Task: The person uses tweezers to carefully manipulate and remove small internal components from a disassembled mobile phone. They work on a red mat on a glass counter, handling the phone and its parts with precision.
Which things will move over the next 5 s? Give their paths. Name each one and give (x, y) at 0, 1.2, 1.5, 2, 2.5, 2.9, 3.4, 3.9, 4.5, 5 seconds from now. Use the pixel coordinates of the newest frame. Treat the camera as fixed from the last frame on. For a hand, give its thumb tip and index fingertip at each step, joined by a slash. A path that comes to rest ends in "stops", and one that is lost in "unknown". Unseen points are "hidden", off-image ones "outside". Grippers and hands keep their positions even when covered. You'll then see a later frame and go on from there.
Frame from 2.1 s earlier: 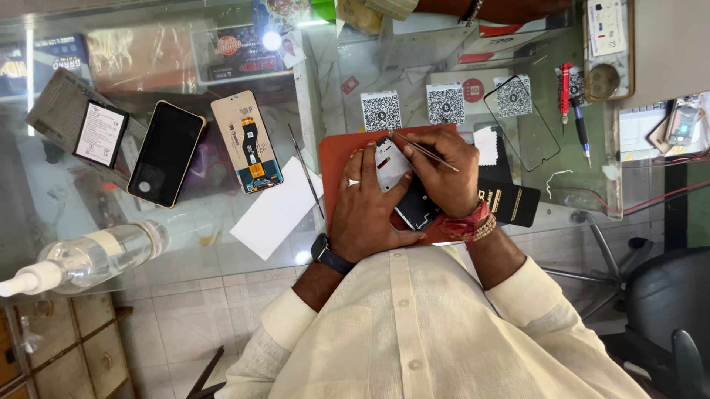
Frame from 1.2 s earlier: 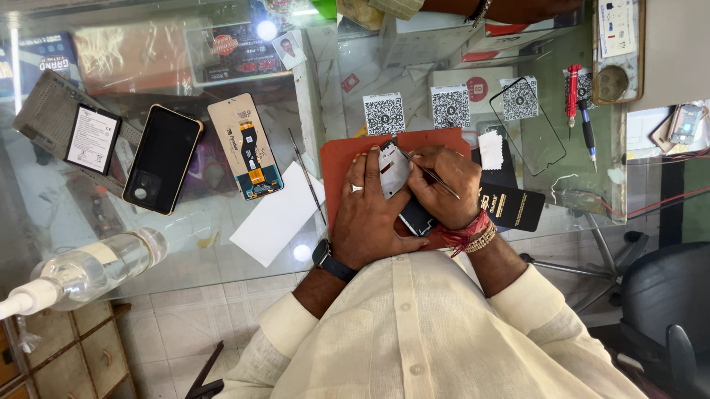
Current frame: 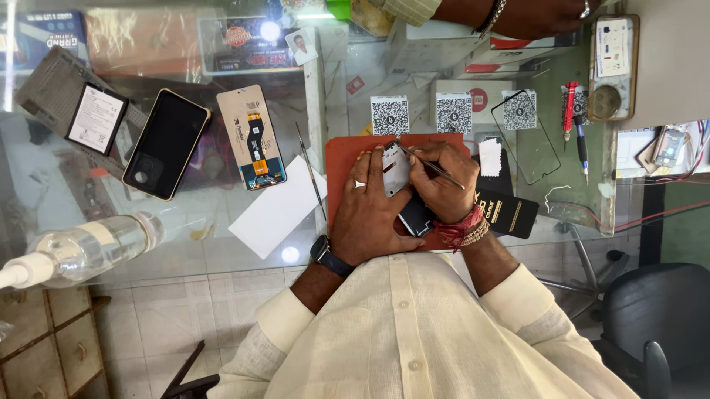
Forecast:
metal tweezers: (434, 168) (433, 165) (433, 166) (432, 174) (430, 172) (430, 182) (430, 173) (429, 176) (430, 178) (447, 210)
right hand: (413, 158)/(419, 153) (411, 157)/(414, 151) (413, 156)/(418, 150) (413, 160)/(419, 158) (411, 159)/(417, 155) (413, 164)/(419, 162) (413, 161)/(418, 158) (413, 163)/(416, 162) (412, 164)/(416, 163) (429, 191)/(431, 190)

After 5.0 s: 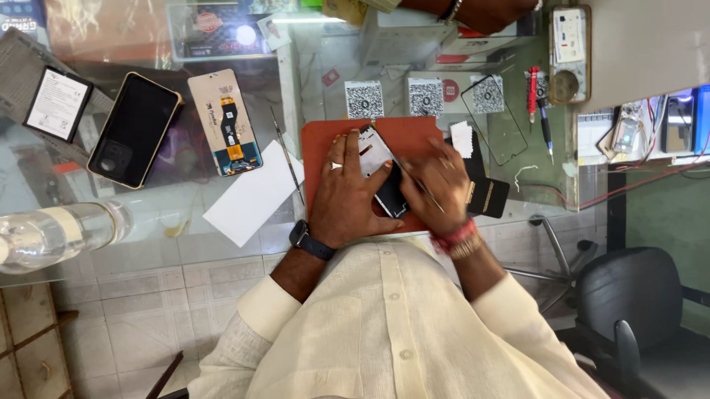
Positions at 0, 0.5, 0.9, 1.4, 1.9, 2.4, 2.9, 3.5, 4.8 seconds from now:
metal tweezers: (423, 188) (425, 173) (428, 159) (430, 174) (428, 194) (435, 206) (417, 186) (406, 184) (441, 198)
right hand: (405, 172)/(407, 170) (406, 166)/(413, 166) (406, 156)/(411, 156) (409, 163)/(414, 162) (409, 176)/(416, 179) (416, 185)/(418, 182) (401, 169)/(404, 166) (394, 164)/(398, 165) (420, 187)/(422, 182)

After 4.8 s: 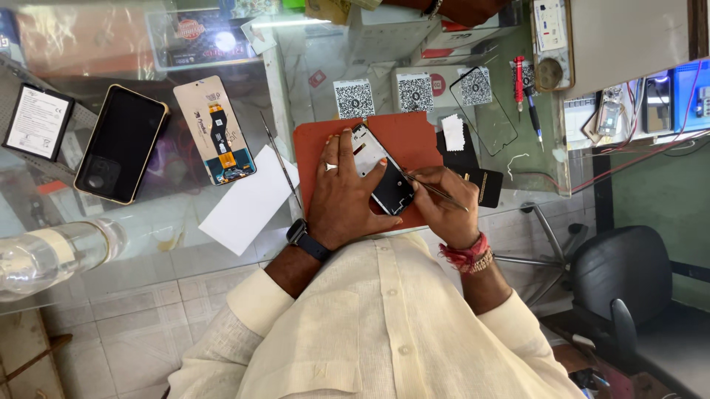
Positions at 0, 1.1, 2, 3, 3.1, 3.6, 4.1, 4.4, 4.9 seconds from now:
disassembled phone chassis: (380, 170) (379, 169) (392, 171) (394, 141) (385, 141) (375, 156) (367, 177) (370, 180) (373, 178)
metal tweezers: (437, 192) (404, 138) (415, 120) (442, 132) (442, 136) (424, 161) (440, 135) (396, 175) (374, 192)
left hand: (398, 220)/(383, 161) (398, 218)/(382, 159) (393, 216)/(396, 165) (385, 154)/(379, 139) (367, 154)/(363, 132) (390, 216)/(369, 138) (345, 183)/(342, 166) (339, 182)/(348, 169) (341, 182)/(349, 173)
right hand: (415, 182)/(417, 177) (381, 132)/(386, 131) (394, 128)/(397, 129) (422, 135)/(425, 131) (426, 141)/(426, 136) (408, 162)/(411, 162) (427, 130)/(419, 122) (395, 170)/(388, 172) (354, 185)/(360, 180)

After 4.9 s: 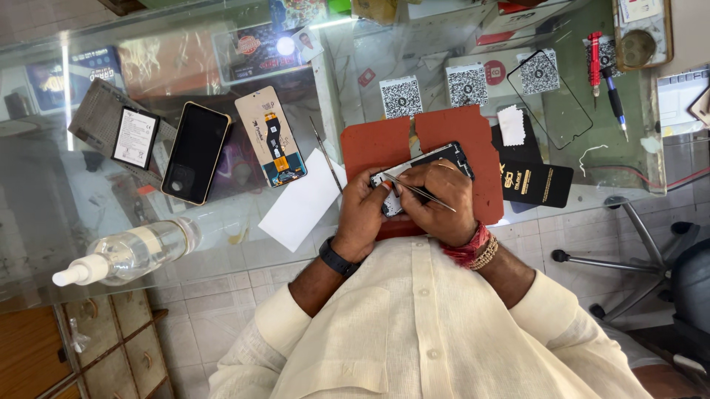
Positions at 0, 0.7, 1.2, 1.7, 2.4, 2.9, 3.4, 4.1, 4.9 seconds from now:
metal tweezers: (420, 193) (414, 195) (452, 179) (441, 187) (440, 191) (465, 175) (457, 183) (448, 186) (450, 185)
left hand: (389, 182)/(397, 173) (386, 184)/(396, 175) (387, 181)/(396, 171) (395, 190)/(404, 178) (390, 186)/(400, 177) (389, 187)/(401, 177) (391, 197)/(394, 169) (394, 192)/(403, 176) (396, 192)/(404, 174)
right hand: (400, 185)/(405, 180) (393, 187)/(398, 183) (431, 170)/(432, 165) (419, 187)/(421, 180) (417, 187)/(421, 183) (440, 168)/(443, 164) (431, 175)/(437, 172) (422, 180)/(428, 176) (432, 172)/(434, 172)

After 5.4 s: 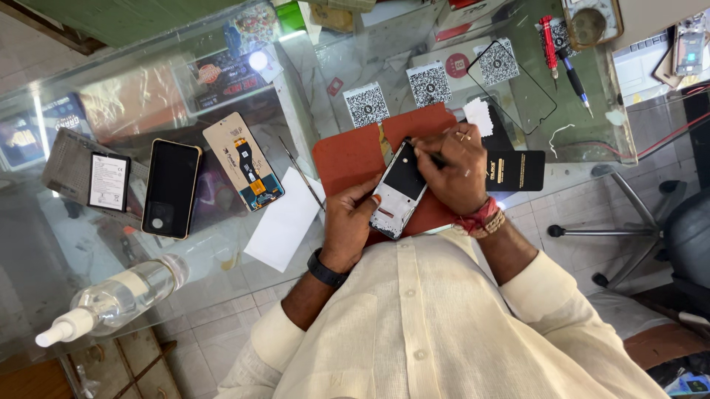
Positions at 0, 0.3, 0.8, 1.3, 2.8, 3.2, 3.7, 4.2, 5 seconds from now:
metal tweezers: (434, 156) (443, 157) (417, 191) (436, 140) (407, 144) (434, 121) (419, 136) stops
right hand: (416, 154)/(417, 151) (417, 151)/(420, 154) (403, 178)/(407, 180) (409, 156)/(410, 150) (389, 166)/(394, 160) (410, 138)/(414, 135) (402, 149)/(407, 145) (400, 151)/(404, 149) (403, 144)/(409, 142)

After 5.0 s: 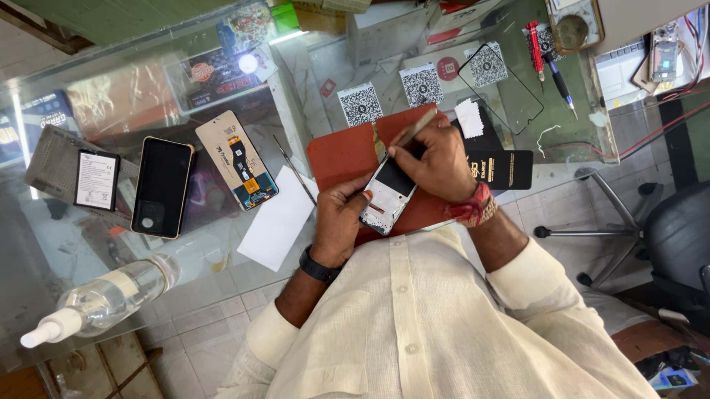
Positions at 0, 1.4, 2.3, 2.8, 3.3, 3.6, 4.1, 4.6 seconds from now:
metal tweezers: (413, 131) hidden (484, 83) (411, 179) (425, 148) (434, 127) (428, 171) (438, 165)
left hand: (369, 193)/(375, 176) (370, 196)/(375, 179) (376, 203)/(376, 185) (380, 194)/(382, 175) (382, 194)/(384, 179) (383, 189)/(385, 176) (374, 186)/(382, 176) (377, 187)/(385, 175)
right hand: (397, 143)/(403, 141) (434, 138)/(420, 122) (479, 85)/(487, 85) (405, 167)/(396, 147) (405, 176)/(391, 159) (425, 143)/(418, 140) (403, 169)/(409, 164) (406, 160)/(413, 159)

